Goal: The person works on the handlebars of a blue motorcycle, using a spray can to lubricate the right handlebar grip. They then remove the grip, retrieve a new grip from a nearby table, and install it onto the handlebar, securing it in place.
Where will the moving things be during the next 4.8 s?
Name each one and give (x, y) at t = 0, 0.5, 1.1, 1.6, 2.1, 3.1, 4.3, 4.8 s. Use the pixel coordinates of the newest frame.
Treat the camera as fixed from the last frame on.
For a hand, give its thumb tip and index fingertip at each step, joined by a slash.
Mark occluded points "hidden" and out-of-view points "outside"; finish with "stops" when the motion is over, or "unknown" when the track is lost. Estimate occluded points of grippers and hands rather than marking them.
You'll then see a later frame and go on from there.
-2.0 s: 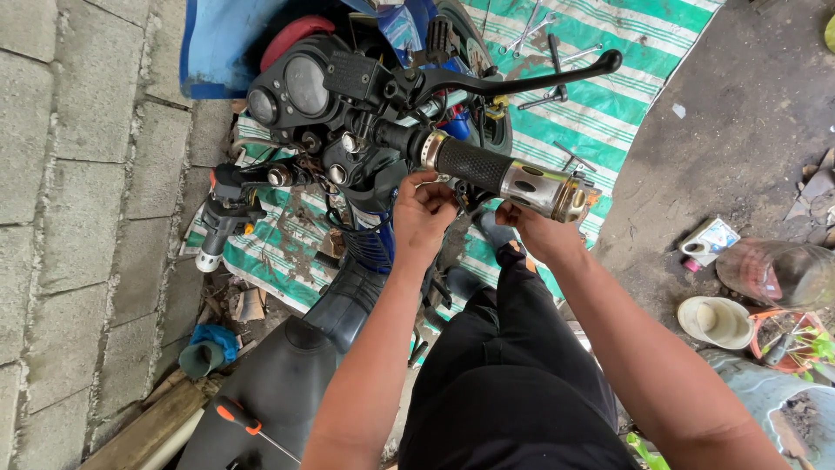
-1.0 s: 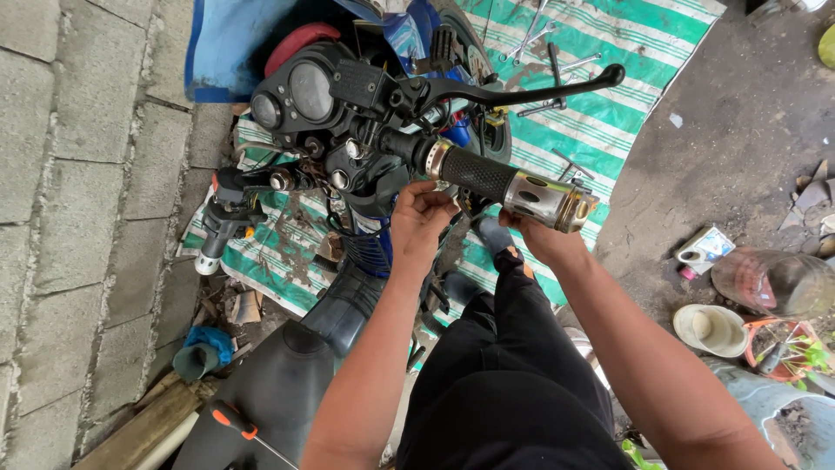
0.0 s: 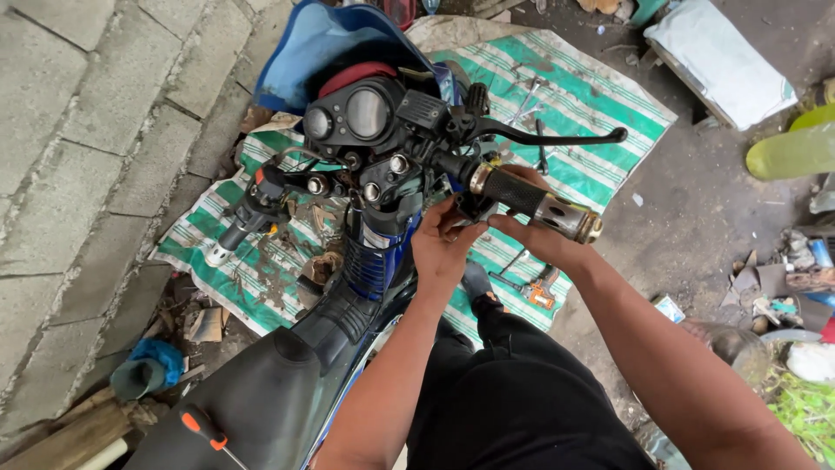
black throttle switch housing: (476, 208) (478, 206) (480, 215) (475, 212) (487, 209) (451, 220) (492, 217) (481, 205)
left hand: (483, 227)/(456, 201) (486, 226)/(458, 202) (481, 235)/(451, 215) (454, 227)/(442, 210) (444, 216)/(448, 201) (466, 238)/(435, 195) (484, 242)/(466, 212) (462, 220)/(458, 199)
right hand: (495, 217)/(494, 185) (481, 225)/(493, 196) (489, 238)/(488, 195) (476, 234)/(485, 186) (482, 232)/(491, 187) (480, 258)/(474, 210) (476, 254)/(498, 197) (459, 226)/(485, 208)

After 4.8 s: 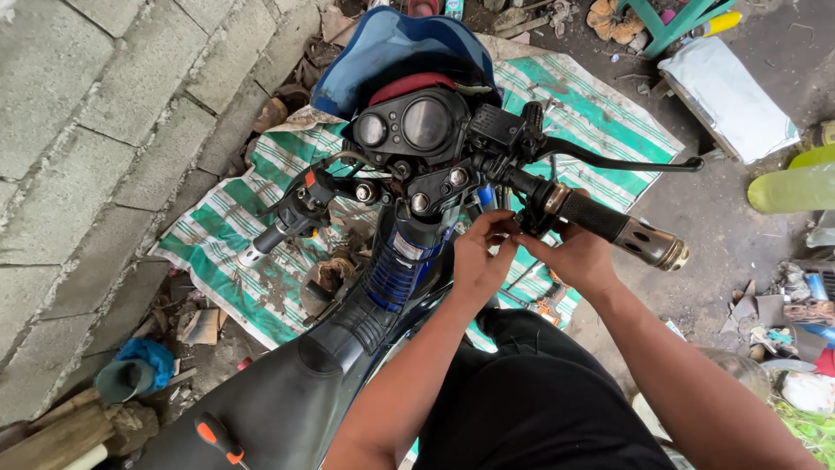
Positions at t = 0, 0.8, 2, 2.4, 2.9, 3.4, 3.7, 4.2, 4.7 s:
black throttle switch housing: (535, 221) (539, 223) (534, 213) (535, 199) (534, 199) (533, 216) (523, 215) (524, 221) (523, 224)
left hand: (513, 235)/(510, 214) (476, 255)/(475, 237) (488, 209)/(495, 189) (492, 205)/(503, 208) (508, 199)/(519, 189) (539, 225)/(546, 212) (523, 209)/(531, 202) (521, 218)/(529, 217) (522, 209)/(526, 205)
right hand: (514, 241)/(539, 224) (525, 246)/(555, 203) (519, 230)/(550, 187) (519, 217)/(557, 181) (518, 215)/(558, 176) (515, 218)/(548, 186) (507, 225)/(537, 194) (510, 226)/(540, 197) (511, 236)/(529, 200)

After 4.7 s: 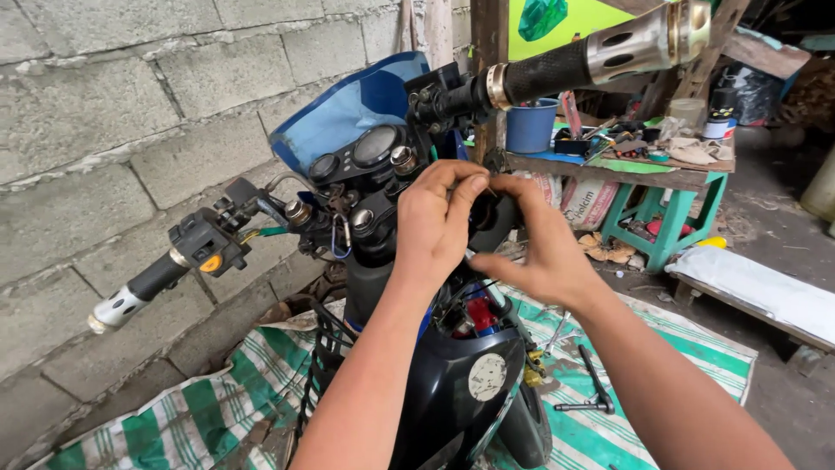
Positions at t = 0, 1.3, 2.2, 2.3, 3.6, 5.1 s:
black throttle switch housing: (491, 219) (492, 184) (474, 171) (474, 169) (477, 171) (489, 151)
left hand: (476, 175)/(483, 175) (460, 130)/(465, 58) (462, 127)/(484, 67) (462, 125)/(484, 67) (459, 120)/(489, 63) (462, 115)/(483, 68)
right hand: (480, 253)/(490, 182) (496, 148)/(494, 146) (484, 133)/(481, 136) (483, 132)/(481, 136) (485, 132)/(488, 128) (495, 125)/(505, 126)

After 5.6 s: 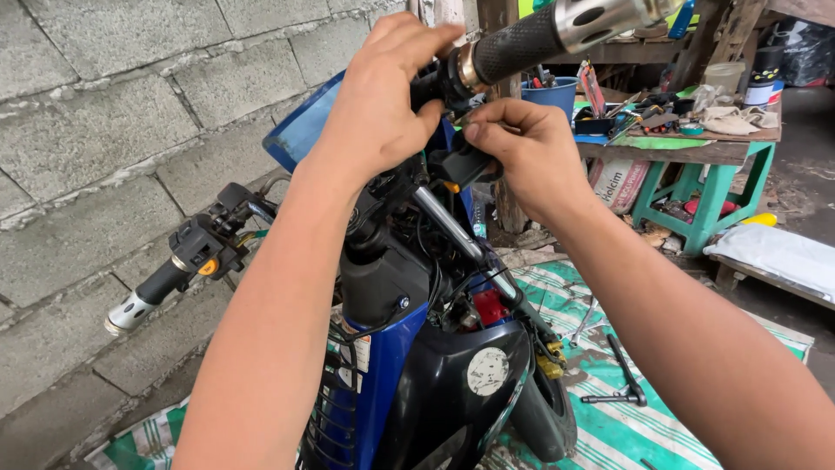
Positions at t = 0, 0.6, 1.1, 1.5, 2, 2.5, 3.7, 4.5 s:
black and chrome throttle grip: (551, 33) (596, 18) (712, 247) outside (566, 413) (577, 373) (617, 377) (622, 293)
black throttle switch housing: (462, 166) (494, 176) (505, 192) (514, 205) (518, 254) (536, 258) (548, 268) (557, 260)
left hand: (436, 110)/(458, 27) (550, 65)/(541, 24) outside (789, 415)/(834, 445) (558, 429)/(560, 360) (608, 396)/(565, 297) (626, 396)/(604, 336) (555, 266)/(579, 225)
right hand: (466, 128)/(467, 128) (499, 145)/(500, 146) (512, 158)/(511, 154) (537, 182)/(541, 185) (543, 255)/(539, 245) (559, 252)/(559, 243) (618, 410)/(614, 331) (594, 298)/(607, 264)

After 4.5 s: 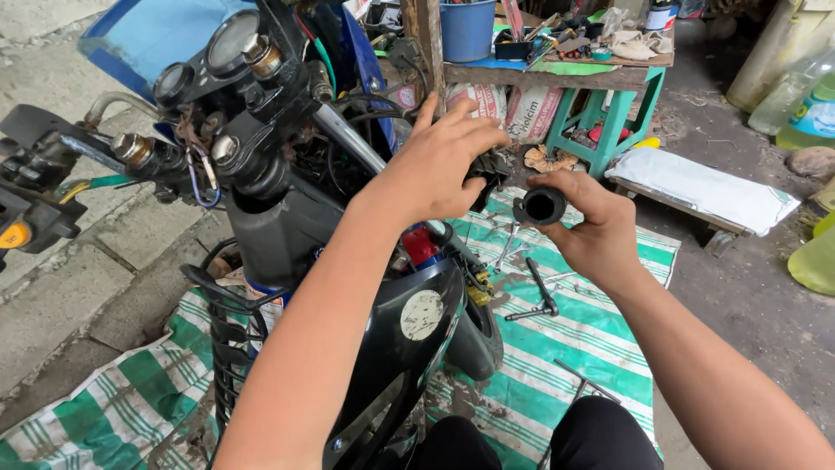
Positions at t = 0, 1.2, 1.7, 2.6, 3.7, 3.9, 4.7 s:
black and chrome throttle grip: (545, 208) (537, 199) (529, 201) (523, 207) (544, 202) (552, 193) (570, 179)
black throttle switch housing: (484, 179) (491, 183) (487, 183) (479, 196) (488, 185) (493, 181) (503, 169)
left hand: (481, 187)/(504, 140) (499, 188)/(504, 161) (502, 188)/(505, 161) (495, 189)/(494, 183) (469, 208)/(522, 137) (467, 196)/(509, 138) (513, 221)/(497, 148)
right hand: (520, 215)/(533, 179) (523, 197)/(536, 175) (525, 198)/(531, 177) (518, 204)/(520, 183) (514, 212)/(538, 174) (520, 205)/(544, 165) (540, 194)/(548, 141)

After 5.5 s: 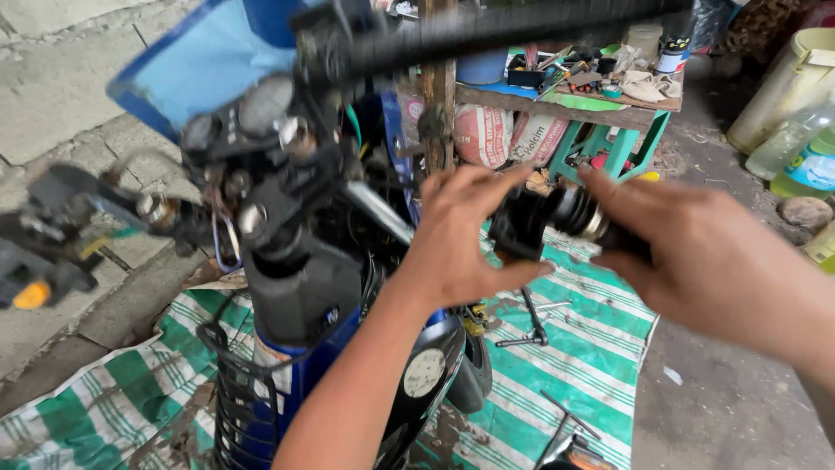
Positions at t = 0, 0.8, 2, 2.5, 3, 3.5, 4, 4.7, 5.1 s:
black and chrome throttle grip: (620, 235) (611, 220) (571, 392) (571, 370) (550, 347) (571, 390) (562, 407) (589, 379) (606, 358)
black throttle switch housing: (521, 223) (504, 249) (487, 314) (502, 343) (511, 358) (500, 305) (446, 287) (452, 272) (479, 274)
left hand: (550, 269)/(531, 162) (545, 286)/(517, 175) (463, 375)/(482, 229) (532, 285)/(517, 309) (518, 296)/(520, 330) (522, 238)/(512, 280) (405, 212)/(455, 305) (484, 313)/(504, 246) (496, 278)/(526, 260)
right hand: (604, 263)/(579, 168) (611, 268)/(598, 219) (593, 429)/(549, 356) (613, 391)/(565, 342) (596, 379)/(556, 314) (619, 439)/(577, 353) (593, 468)/(545, 371) (635, 420)/(566, 337) (659, 410)/(579, 328)

